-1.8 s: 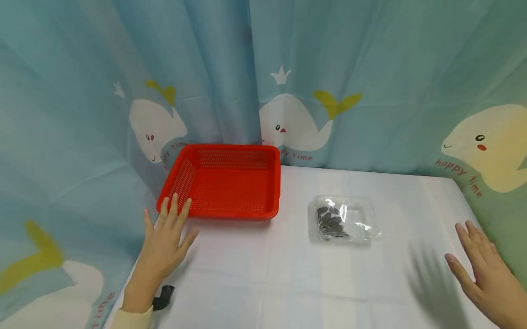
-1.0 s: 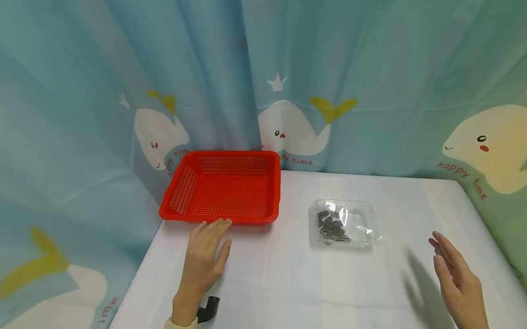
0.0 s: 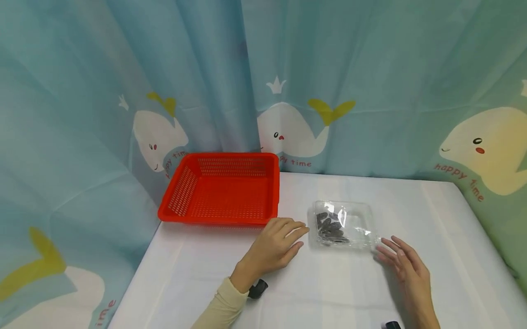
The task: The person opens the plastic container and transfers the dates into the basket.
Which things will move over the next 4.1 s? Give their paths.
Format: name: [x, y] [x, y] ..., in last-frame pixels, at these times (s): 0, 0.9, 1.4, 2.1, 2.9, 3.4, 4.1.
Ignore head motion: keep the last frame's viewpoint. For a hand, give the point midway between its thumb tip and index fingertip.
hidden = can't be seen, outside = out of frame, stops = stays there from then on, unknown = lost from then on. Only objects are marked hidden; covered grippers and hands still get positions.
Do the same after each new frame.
left hand: [305, 238] [356, 236] [368, 240] [371, 242] [370, 241] [374, 245] [374, 245]
right hand: [395, 245] [380, 243] [378, 244] stops

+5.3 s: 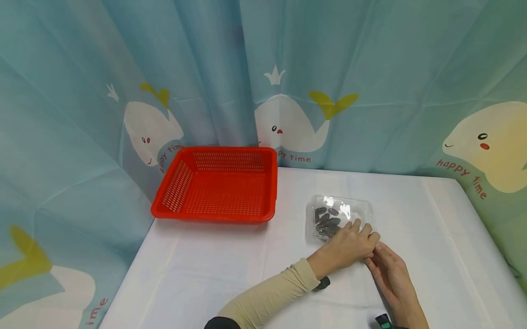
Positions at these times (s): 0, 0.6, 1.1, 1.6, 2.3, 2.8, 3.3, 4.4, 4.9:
left hand: [372, 248] [374, 241] [372, 246] [375, 241] [364, 238] [339, 234] [325, 233] [314, 228] [317, 229]

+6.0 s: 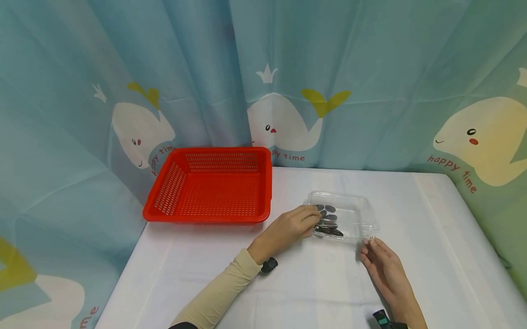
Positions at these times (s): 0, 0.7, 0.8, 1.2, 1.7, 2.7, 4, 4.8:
clear plastic clamshell container: [339, 217] [337, 215] [337, 213] [337, 208] [337, 204] [335, 204] stops
left hand: [317, 224] [319, 190] [320, 186] [317, 171] [313, 167] [308, 182] [309, 182] [326, 199]
right hand: [368, 242] [371, 241] [372, 240] [373, 230] stops

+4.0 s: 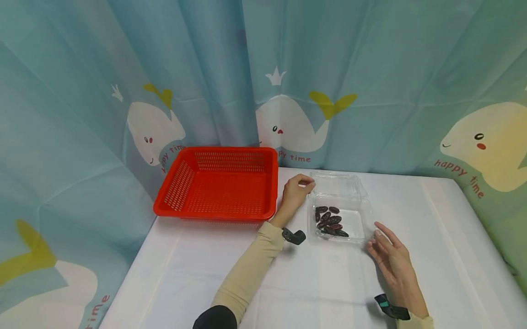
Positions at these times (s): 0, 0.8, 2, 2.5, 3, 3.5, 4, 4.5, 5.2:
dark brown date: [334, 219] [334, 219] hidden hidden hidden hidden [350, 220] [339, 201] [292, 172]
left hand: [314, 183] [331, 199] [343, 215] [349, 221] [349, 228] [350, 225] [355, 218] [341, 198] [294, 169]

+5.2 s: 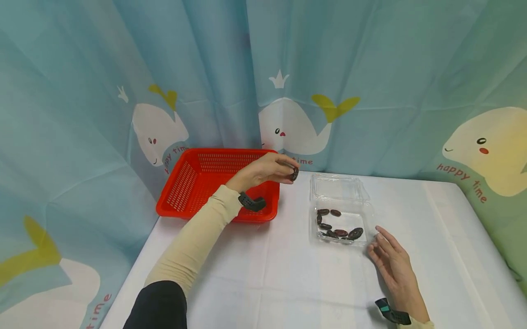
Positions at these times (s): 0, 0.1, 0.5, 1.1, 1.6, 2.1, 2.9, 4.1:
dark brown date: [294, 174] [287, 171] [264, 169] [257, 177] [258, 178] [263, 181] [263, 184] hidden
left hand: [296, 170] [289, 168] [264, 166] [256, 173] [258, 175] [262, 178] [261, 182] [277, 187]

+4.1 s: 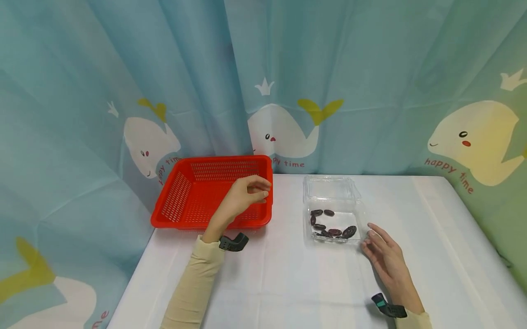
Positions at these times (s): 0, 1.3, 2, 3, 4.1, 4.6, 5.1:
left hand: [268, 191] [335, 218] [340, 221] [346, 233] [338, 235] [338, 234] [342, 227]

